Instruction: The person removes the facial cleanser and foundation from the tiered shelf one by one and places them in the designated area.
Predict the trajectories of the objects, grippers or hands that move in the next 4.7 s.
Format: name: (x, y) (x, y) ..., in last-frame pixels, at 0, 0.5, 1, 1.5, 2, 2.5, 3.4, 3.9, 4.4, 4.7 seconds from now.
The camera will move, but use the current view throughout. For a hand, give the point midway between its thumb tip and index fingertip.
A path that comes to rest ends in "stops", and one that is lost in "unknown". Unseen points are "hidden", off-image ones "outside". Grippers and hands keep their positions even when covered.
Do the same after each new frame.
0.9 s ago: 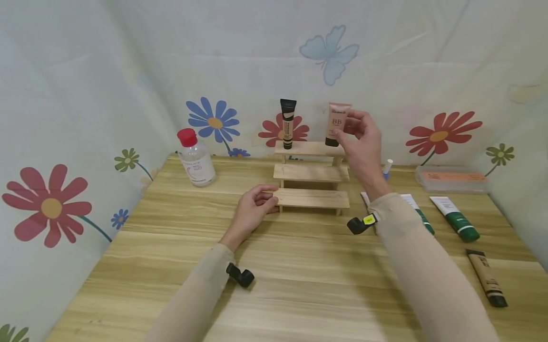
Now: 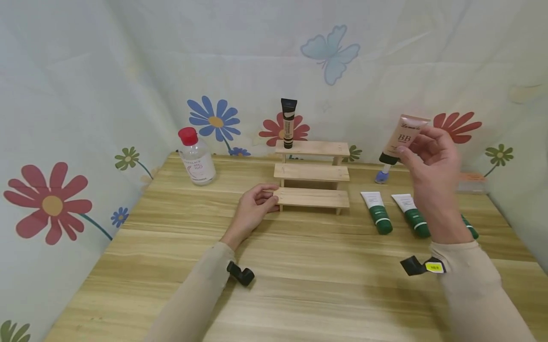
pink BB cream tube with black cap: (403, 140) (429, 164) (441, 198) (444, 230) (441, 261) (434, 270) (437, 273) stops
right hand: (396, 137) (423, 161) (434, 193) (435, 224) (434, 249) (429, 255) (434, 255) (442, 246) (420, 216) (392, 189)

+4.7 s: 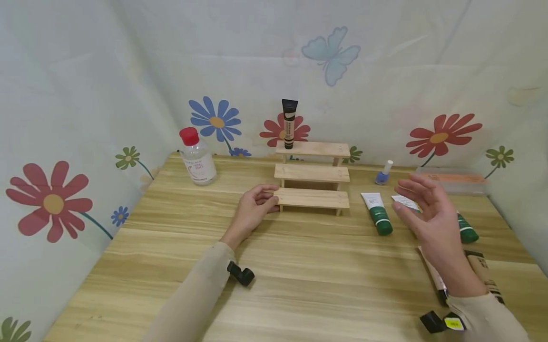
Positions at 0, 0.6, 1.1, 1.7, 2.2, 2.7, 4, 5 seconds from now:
slim black and beige foundation tube: (289, 123) (289, 123) (289, 123) (289, 123) (290, 123) (290, 124) (377, 143) (421, 208)
right hand: (392, 190) (338, 145) (308, 129) (295, 124) (285, 126) (283, 127) (368, 142) (411, 207)

